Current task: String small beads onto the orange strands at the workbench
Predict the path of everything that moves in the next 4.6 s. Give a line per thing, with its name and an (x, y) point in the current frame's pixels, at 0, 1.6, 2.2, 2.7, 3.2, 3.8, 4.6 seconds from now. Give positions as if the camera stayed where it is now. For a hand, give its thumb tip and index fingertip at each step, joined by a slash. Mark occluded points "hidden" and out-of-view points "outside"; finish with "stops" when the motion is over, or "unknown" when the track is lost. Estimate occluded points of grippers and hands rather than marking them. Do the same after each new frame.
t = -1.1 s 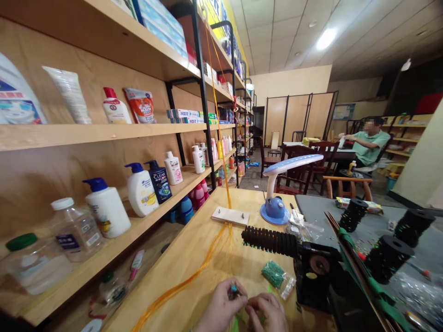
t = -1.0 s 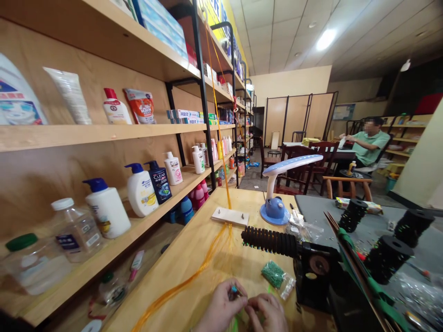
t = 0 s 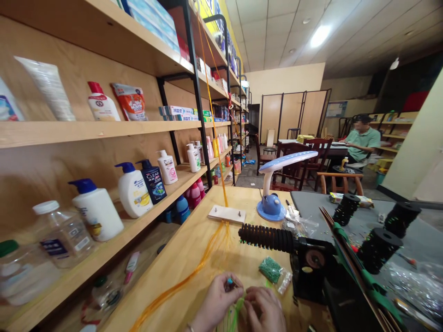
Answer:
light green thread bundle: (236, 314) (258, 311) (269, 291) (268, 297) stops
left hand: (245, 289)/(240, 289) (249, 322)/(254, 318) (268, 305)/(266, 305) (262, 308)/(263, 318) (262, 310)/(263, 320) (260, 308)/(260, 318) (261, 310)/(265, 317)
right hand: (248, 300)/(245, 303) (252, 281)/(254, 290) (268, 297)/(264, 296) (272, 319)/(265, 295) (269, 320)/(262, 296) outside/(296, 323) (288, 299)/(280, 331)

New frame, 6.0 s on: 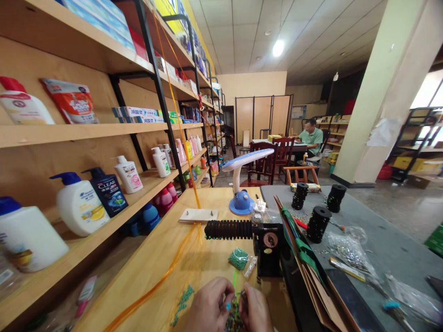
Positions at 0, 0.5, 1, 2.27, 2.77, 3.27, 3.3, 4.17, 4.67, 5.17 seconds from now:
right hand: (243, 279)/(238, 308) (249, 278)/(243, 305) (248, 293)/(245, 291) (235, 281)/(236, 284) unknown

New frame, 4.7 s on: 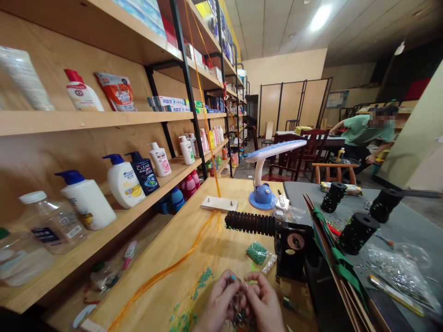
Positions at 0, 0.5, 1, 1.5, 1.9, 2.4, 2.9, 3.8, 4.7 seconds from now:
left hand: (241, 279)/(238, 288) (241, 278)/(240, 285) (241, 282)/(244, 277) (241, 278)/(240, 270) (241, 295)/(243, 269) (249, 278)/(243, 282) (243, 276)/(239, 279) (241, 275)/(236, 282) (240, 284)/(237, 290)
right hand: (243, 282)/(244, 283) (243, 286)/(241, 279) (245, 281)/(242, 282) (244, 283)/(243, 293) (246, 281)/(240, 276) (247, 280)/(248, 290) (246, 281)/(245, 288) (241, 286)/(239, 295) (247, 286)/(246, 275)

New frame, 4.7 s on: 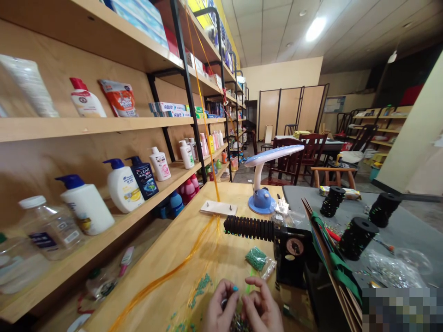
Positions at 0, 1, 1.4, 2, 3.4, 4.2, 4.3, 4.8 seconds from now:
left hand: (238, 290)/(236, 298) (235, 294)/(237, 302) (235, 296)/(239, 306) (233, 294)/(237, 301) (241, 297)/(239, 304) (244, 296)/(243, 301) (244, 296)/(243, 301) (234, 275)/(236, 280)
right hand: (245, 293)/(244, 282) (246, 293)/(244, 284) (247, 291)/(243, 284) (247, 293)/(243, 285) (248, 288)/(247, 295) (247, 289)/(246, 298) (247, 288)/(247, 298) (235, 299)/(238, 316)

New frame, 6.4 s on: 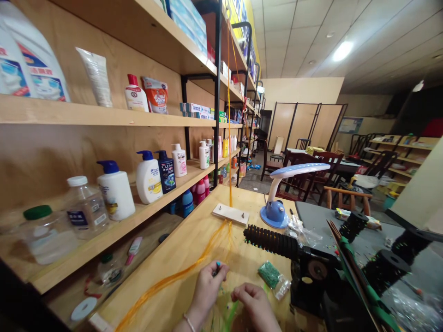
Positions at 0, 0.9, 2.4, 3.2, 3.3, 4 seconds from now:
light green thread bundle: (231, 314) (229, 321) (231, 321) (229, 331) (229, 331) (232, 326)
left hand: (230, 263)/(226, 275) (229, 260)/(224, 273) (223, 287)/(225, 293) (236, 293)/(231, 295) (236, 292)/(231, 294) (238, 296)/(233, 299)
right hand: (234, 287)/(232, 300) (237, 295)/(237, 308) (238, 288)/(241, 301) (234, 295)/(235, 308) (235, 295)/(236, 308) (238, 294)/(235, 302)

